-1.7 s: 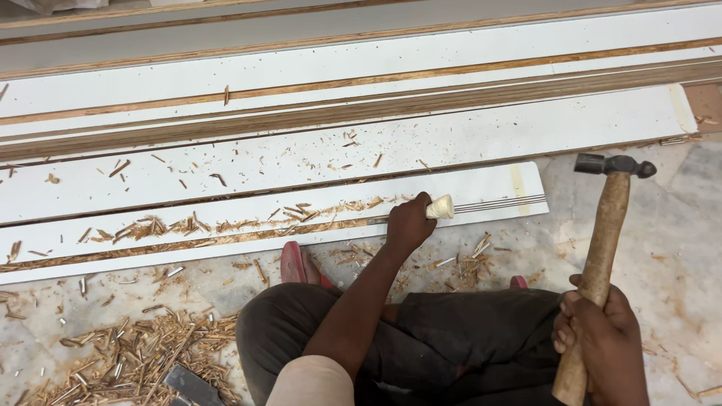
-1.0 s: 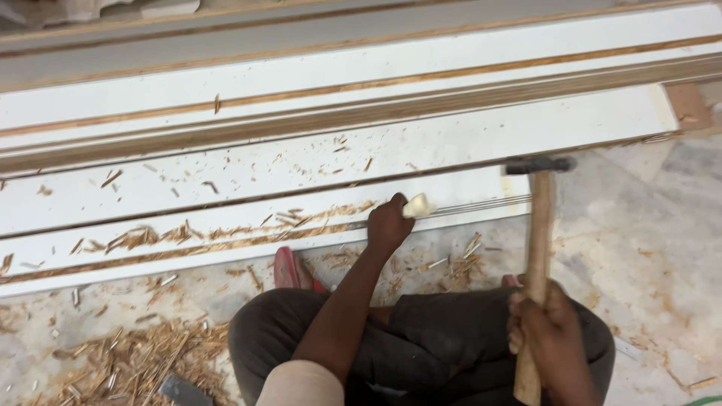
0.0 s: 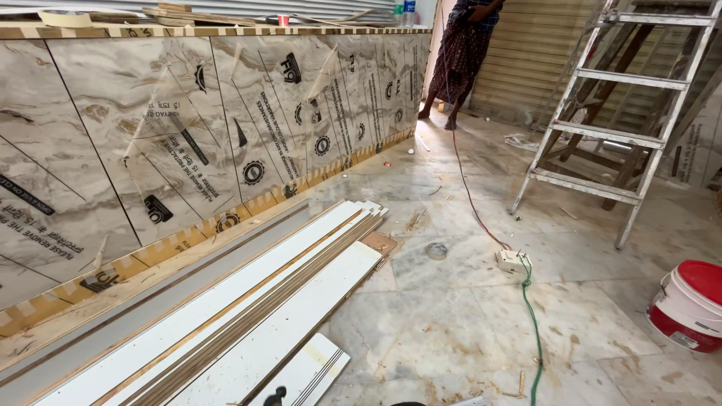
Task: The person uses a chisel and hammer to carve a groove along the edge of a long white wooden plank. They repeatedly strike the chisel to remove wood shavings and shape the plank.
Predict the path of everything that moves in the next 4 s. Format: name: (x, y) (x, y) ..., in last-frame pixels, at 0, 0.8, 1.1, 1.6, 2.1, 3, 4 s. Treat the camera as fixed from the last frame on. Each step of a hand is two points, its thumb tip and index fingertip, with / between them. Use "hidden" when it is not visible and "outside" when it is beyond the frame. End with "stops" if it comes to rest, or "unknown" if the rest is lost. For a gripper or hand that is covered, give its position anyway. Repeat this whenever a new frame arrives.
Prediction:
ball-peen hammer with wooden handle: (274, 398) (345, 397) (339, 397) (330, 398) (330, 398) (327, 397) (324, 400)
left hand: (261, 388)/(239, 377) outside outside outside outside outside outside
right hand: (385, 388)/(382, 379) outside outside outside outside outside outside

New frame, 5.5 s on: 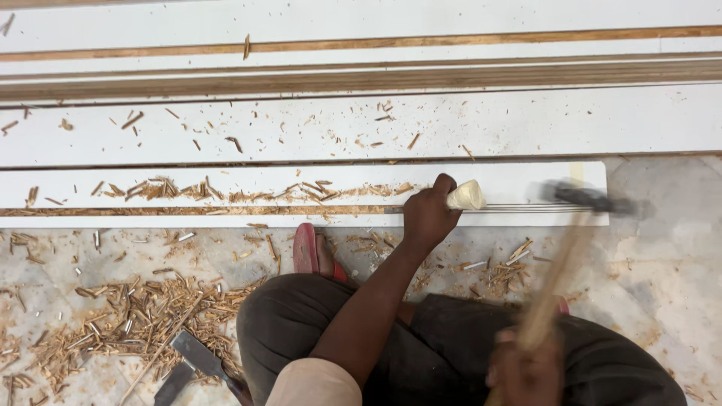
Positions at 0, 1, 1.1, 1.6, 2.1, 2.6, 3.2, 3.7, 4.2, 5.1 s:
ball-peen hammer with wooden handle: (555, 282) (530, 280) (588, 279) (542, 290) (567, 285) (543, 282) (471, 275) (652, 305) (677, 302) (693, 303)
chisel with cream-capped handle: (444, 201) (438, 203) (438, 204) (438, 204) (441, 201) (411, 192) (403, 187) (435, 167) (504, 167) (503, 173)
left hand: (460, 205)/(451, 190) (456, 207)/(448, 194) (455, 207)/(448, 194) (453, 207)/(444, 195) (458, 203)/(451, 190) (432, 193)/(423, 180) (424, 186)/(414, 176) (457, 177)/(449, 153) (531, 183)/(519, 161) (509, 188)/(511, 173)
right hand: (507, 340)/(523, 316) (508, 341)/(515, 316) (532, 338)/(544, 313) (504, 337)/(516, 315) (532, 338)/(539, 312) (515, 336)/(520, 313) (460, 318)/(468, 300) (604, 341)/(612, 323) (627, 337)/(633, 316) (634, 337)/(642, 315)

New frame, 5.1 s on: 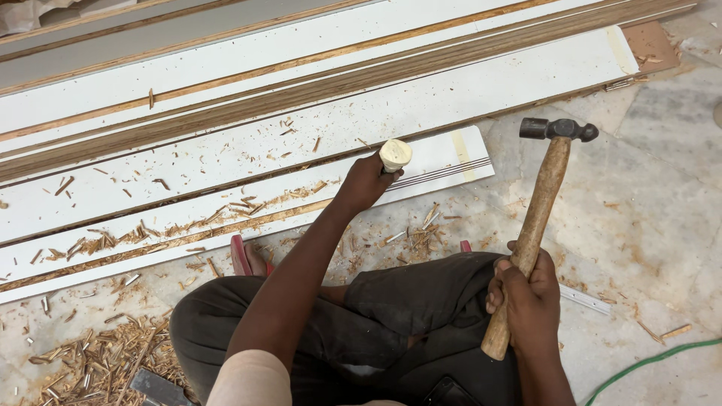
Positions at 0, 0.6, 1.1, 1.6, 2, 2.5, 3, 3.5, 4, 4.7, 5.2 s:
ball-peen hammer with wooden handle: (534, 223) (532, 225) (531, 227) (508, 236) (468, 245) (471, 256) (488, 248) (520, 231) (537, 222) (514, 245) (578, 194)
chisel with cream-capped handle: (390, 165) (396, 163) (397, 164) (400, 166) (404, 165) (411, 166) (421, 166) (420, 162) (404, 167) (398, 154) (394, 153)
left hand: (398, 175)/(398, 164) (406, 174)/(401, 163) (407, 173)/(401, 163) (408, 177)/(402, 167) (413, 177)/(409, 165) (419, 177)/(415, 163) (418, 175)/(422, 163) (413, 174)/(416, 164) (400, 177)/(403, 168) (407, 168)/(404, 153) (404, 166)/(398, 155)
right hand: (501, 263)/(508, 246) (501, 263)/(507, 246) (500, 265)/(505, 248) (487, 275)/(492, 256) (455, 277)/(466, 256) (474, 273)/(484, 253) (475, 271)/(479, 265) (507, 260)/(507, 245) (517, 248)/(518, 235) (492, 269)/(496, 255) (529, 261)/(543, 232)

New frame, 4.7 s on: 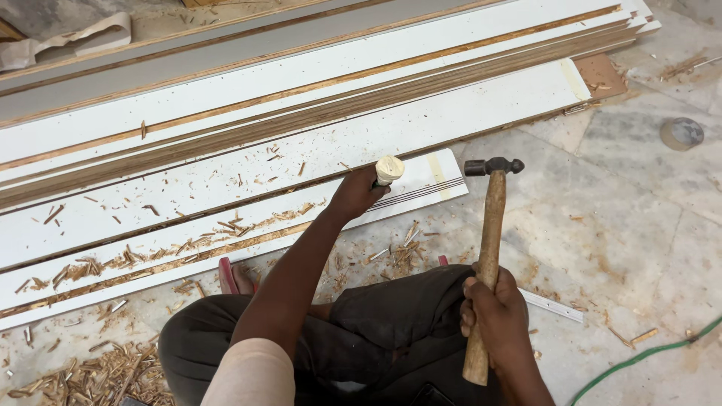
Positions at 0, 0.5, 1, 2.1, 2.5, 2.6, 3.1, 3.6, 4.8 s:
ball-peen hammer with wooden handle: (489, 257) (532, 204) (456, 240) (539, 200) (536, 205) (448, 245) (456, 243) (478, 232) (469, 233)
chisel with cream-capped handle: (380, 179) (376, 179) (377, 175) (391, 183) (396, 182) (395, 182) (392, 183) (392, 184) (360, 187)
left hand: (390, 191)/(386, 178) (386, 190)/(381, 180) (387, 186)/(380, 177) (394, 195)/(392, 184) (396, 196)/(395, 184) (396, 195)/(395, 183) (391, 196)/(390, 186) (389, 197)/(390, 186) (374, 195)/(367, 191)
right hand: (470, 281)/(474, 268) (497, 266)/(508, 241) (439, 275)/(443, 263) (483, 259)/(494, 239) (490, 246)/(498, 238) (445, 259)/(452, 255) (444, 263)/(444, 254) (464, 251)/(466, 241) (453, 255)/(459, 255)

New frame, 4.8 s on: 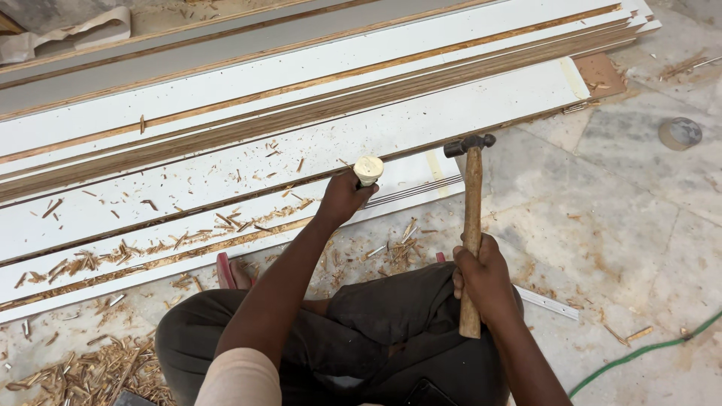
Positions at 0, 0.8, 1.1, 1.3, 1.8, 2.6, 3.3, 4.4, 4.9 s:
ball-peen hammer with wooden handle: (472, 226) (470, 220) (458, 224) (443, 249) (474, 233) (489, 224) (482, 221) stops
chisel with cream-capped handle: (363, 180) (369, 189) (371, 185) (389, 183) (400, 179) (370, 176) (345, 204) (379, 188) (379, 186)
left hand: (378, 189)/(370, 185) (381, 196)/(374, 188) (382, 196)/(374, 188) (393, 194)/(389, 184) (398, 191)/(397, 181) (377, 190)/(374, 174) (346, 207)/(348, 198) (382, 199)/(381, 186) (381, 199)/(379, 184)
right hand: (456, 247)/(462, 248) (446, 276)/(466, 251) (450, 272)/(460, 256) (437, 269)/(443, 263) (461, 252)/(462, 248) (475, 238)/(477, 231) (466, 241)/(471, 230) stops

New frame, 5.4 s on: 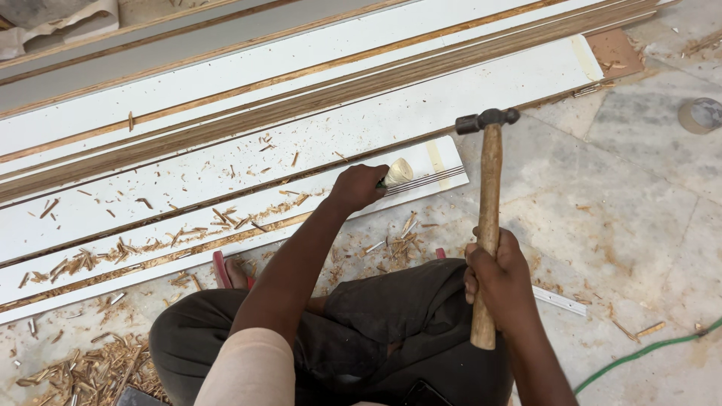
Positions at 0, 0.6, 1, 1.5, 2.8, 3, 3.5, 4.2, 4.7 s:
ball-peen hammer with wooden handle: (489, 218) (429, 258) (465, 240) (478, 238) (469, 224) (420, 256) (477, 236) (437, 244) (497, 214)
chisel with cream-capped handle: (385, 179) (374, 190) (364, 177) (383, 178) (376, 177) (348, 190) (377, 170) (379, 180) (362, 172)
left hand: (385, 193)/(384, 178) (374, 196)/(375, 186) (369, 192)/(365, 177) (385, 191)/(381, 177) (376, 190)/(374, 178) (349, 195)/(349, 184) (378, 185)/(375, 174) (379, 188)/(378, 182) (364, 185)/(361, 175)
right hand: (469, 248)/(473, 236) (423, 271)/(435, 252) (449, 263)/(451, 251) (463, 259)/(464, 247) (439, 252)/(445, 243) (409, 272)/(410, 266) (459, 256)/(463, 249) (431, 255)/(436, 252) (477, 238)/(480, 225)

